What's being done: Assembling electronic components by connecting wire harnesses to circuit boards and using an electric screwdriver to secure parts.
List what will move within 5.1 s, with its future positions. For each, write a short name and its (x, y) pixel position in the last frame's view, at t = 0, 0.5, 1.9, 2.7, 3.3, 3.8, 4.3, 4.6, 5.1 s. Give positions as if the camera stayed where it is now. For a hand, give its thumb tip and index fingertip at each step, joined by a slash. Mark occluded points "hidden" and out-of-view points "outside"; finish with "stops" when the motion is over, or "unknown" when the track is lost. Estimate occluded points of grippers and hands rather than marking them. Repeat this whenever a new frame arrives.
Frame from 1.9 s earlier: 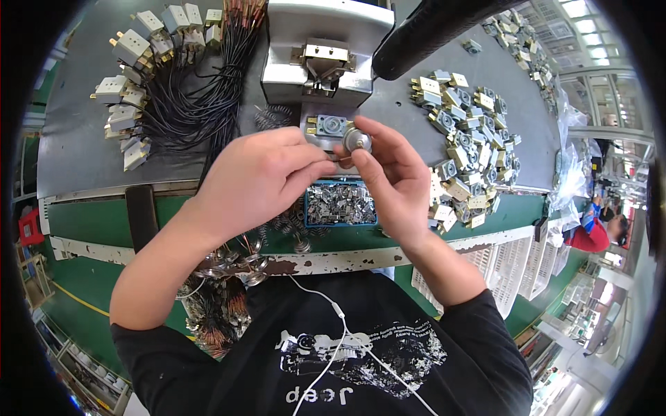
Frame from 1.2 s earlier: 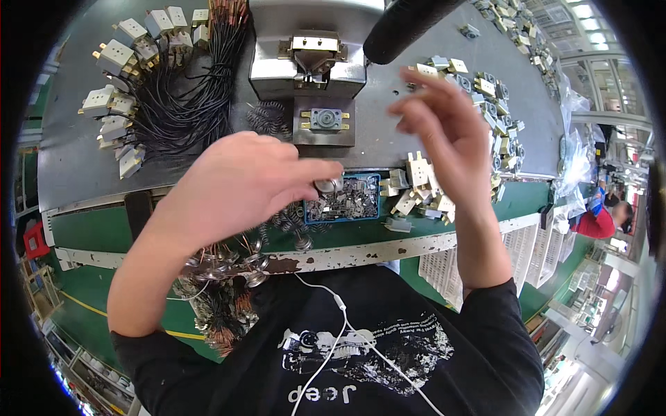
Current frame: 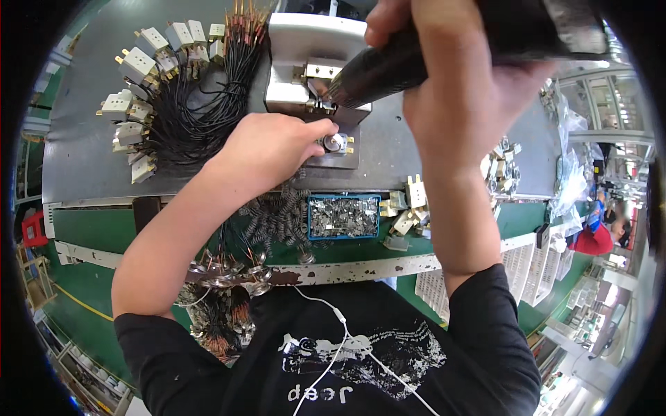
black electric screwdriver: (458, 44) (449, 21) (473, 63) (463, 75) (459, 70) (458, 76) outside (462, 21) (393, 2)
right hand: outside outside (386, 40)/(402, 29) (424, 92)/(440, 88) (393, 55)/outside (386, 67)/(389, 46) unknown

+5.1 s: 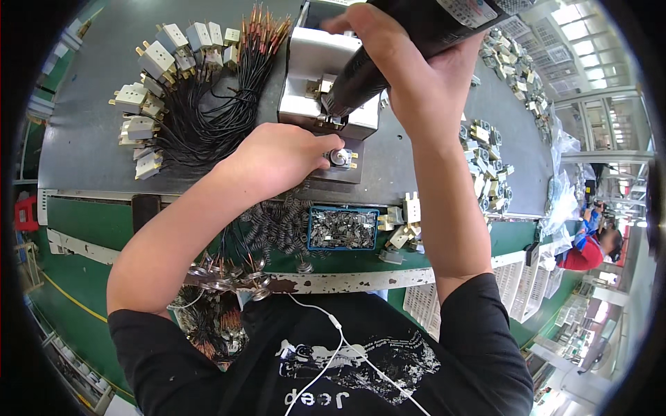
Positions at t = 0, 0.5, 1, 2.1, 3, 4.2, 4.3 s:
black electric screwdriver: (411, 31) (473, 93) (458, 95) (479, 118) (458, 63) (483, 103) (484, 105)
left hand: (321, 165)/(330, 146) (323, 163)/(330, 143) (321, 162)/(328, 143) (330, 230)/(330, 229) (325, 234)/(326, 230) (320, 167)/(317, 163) (323, 169)/(319, 165)
right hand: outside (402, 81)/(409, 70) (390, 77)/(394, 64) (452, 71)/(447, 59) (378, 22)/(396, 17) (401, 94)/(437, 41) (401, 91)/(443, 37)

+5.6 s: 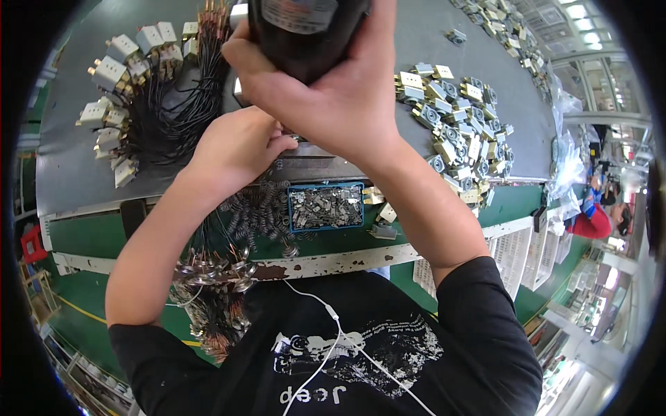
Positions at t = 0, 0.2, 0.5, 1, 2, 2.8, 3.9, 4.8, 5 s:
black electric screwdriver: (304, 36) (295, 43) (279, 48) (425, 24) (360, 30) stops
thermostat body with brass terminals: hidden hidden hidden (308, 154) (104, 69) hidden hidden hidden hidden
thermostat body with brass terminals: (410, 82) (410, 82) (410, 82) (410, 82) (394, 82) (381, 134) (303, 130) (311, 131) (311, 131)
metal disc with black lead: hidden hidden hidden hidden hidden hidden hidden (328, 176) (338, 152)
left hand: (284, 136)/(275, 128) (289, 138)/(279, 128) (295, 136)/(290, 117) (292, 168)/(313, 143) (232, 175)/(232, 165) (239, 143)/(248, 125) (220, 130)/(231, 104) (226, 105)/(231, 92) (215, 108)/(218, 95)
right hand: (233, 69)/outside (241, 60)/outside (231, 78)/outside outside (392, 112)/(399, 89) (395, 134)/(370, 122) (322, 145)/(312, 135) (312, 172)/(303, 178) (330, 163)/(322, 157)

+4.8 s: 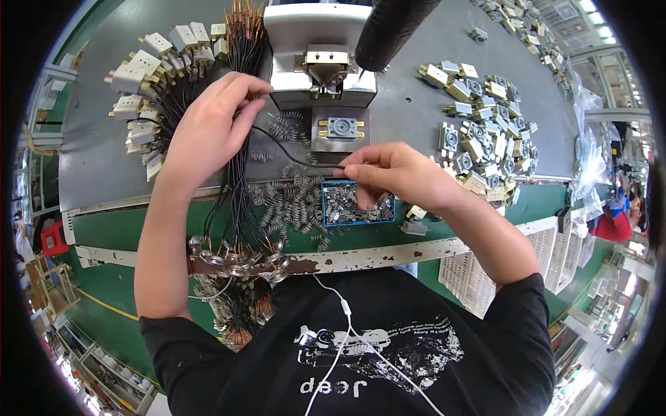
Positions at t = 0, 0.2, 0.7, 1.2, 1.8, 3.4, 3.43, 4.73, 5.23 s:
black electric screwdriver: (393, 25) (393, 25) (393, 25) (393, 25) (393, 25) (393, 25) (393, 25) outside outside
metal disc with black lead: (359, 172) (380, 143) (389, 175) (413, 170) (352, 141) (340, 120) (341, 121) (329, 127) (326, 125)
left hand: (259, 104)/(263, 91) (248, 107)/(250, 94) (328, 131)/(329, 123) (333, 150)/(334, 135) (316, 168)/(316, 156) (332, 144)/(343, 112) (333, 136)/(341, 106) (324, 140)/(335, 120) (324, 140)/(338, 118)
right hand: (344, 168)/(335, 174) (362, 159)/(354, 153) (371, 194)/(359, 169) (389, 186)/(383, 159) (373, 145)/(361, 123) (399, 114)/(398, 72) (411, 96)/(412, 52) outside outside

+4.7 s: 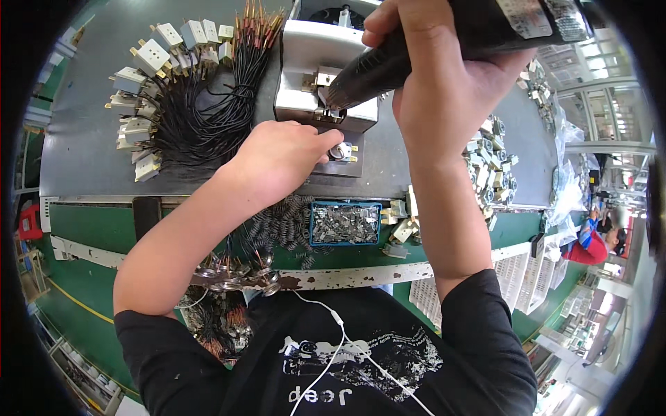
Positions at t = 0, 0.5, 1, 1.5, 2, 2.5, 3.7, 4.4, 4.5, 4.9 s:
black electric screwdriver: (453, 36) (425, 23) (439, 43) (454, 85) (451, 93) (464, 121) (458, 45) (404, 24) (397, 25) (402, 29)
left hand: (319, 158)/(331, 140) (319, 158)/(334, 138) (318, 159)/(328, 139) (321, 159)/(328, 138) (319, 157)/(326, 139) (321, 154)/(333, 133) (338, 233)/(345, 227) (330, 219)/(330, 215) (338, 212)/(335, 208) (321, 163)/(314, 156)
right hand: outside (376, 13)/outside (367, 14)/outside (399, 64)/(400, 55) (367, 86)/(376, 73) (373, 71)/(393, 49) outside (367, 17)/outside outside outside

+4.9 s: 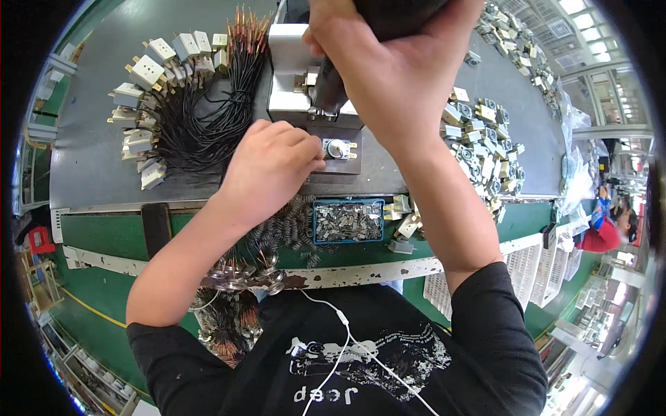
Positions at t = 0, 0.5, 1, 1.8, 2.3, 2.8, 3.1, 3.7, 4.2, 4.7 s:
black electric screwdriver: (380, 21) (429, 57) (376, 60) (445, 28) (435, 20) (398, 9) (413, 10) (368, 9) (401, 30) (406, 51)
right hand: outside (322, 58)/outside (304, 60)/outside outside outside (319, 6)/outside outside outside outside (314, 50)/outside

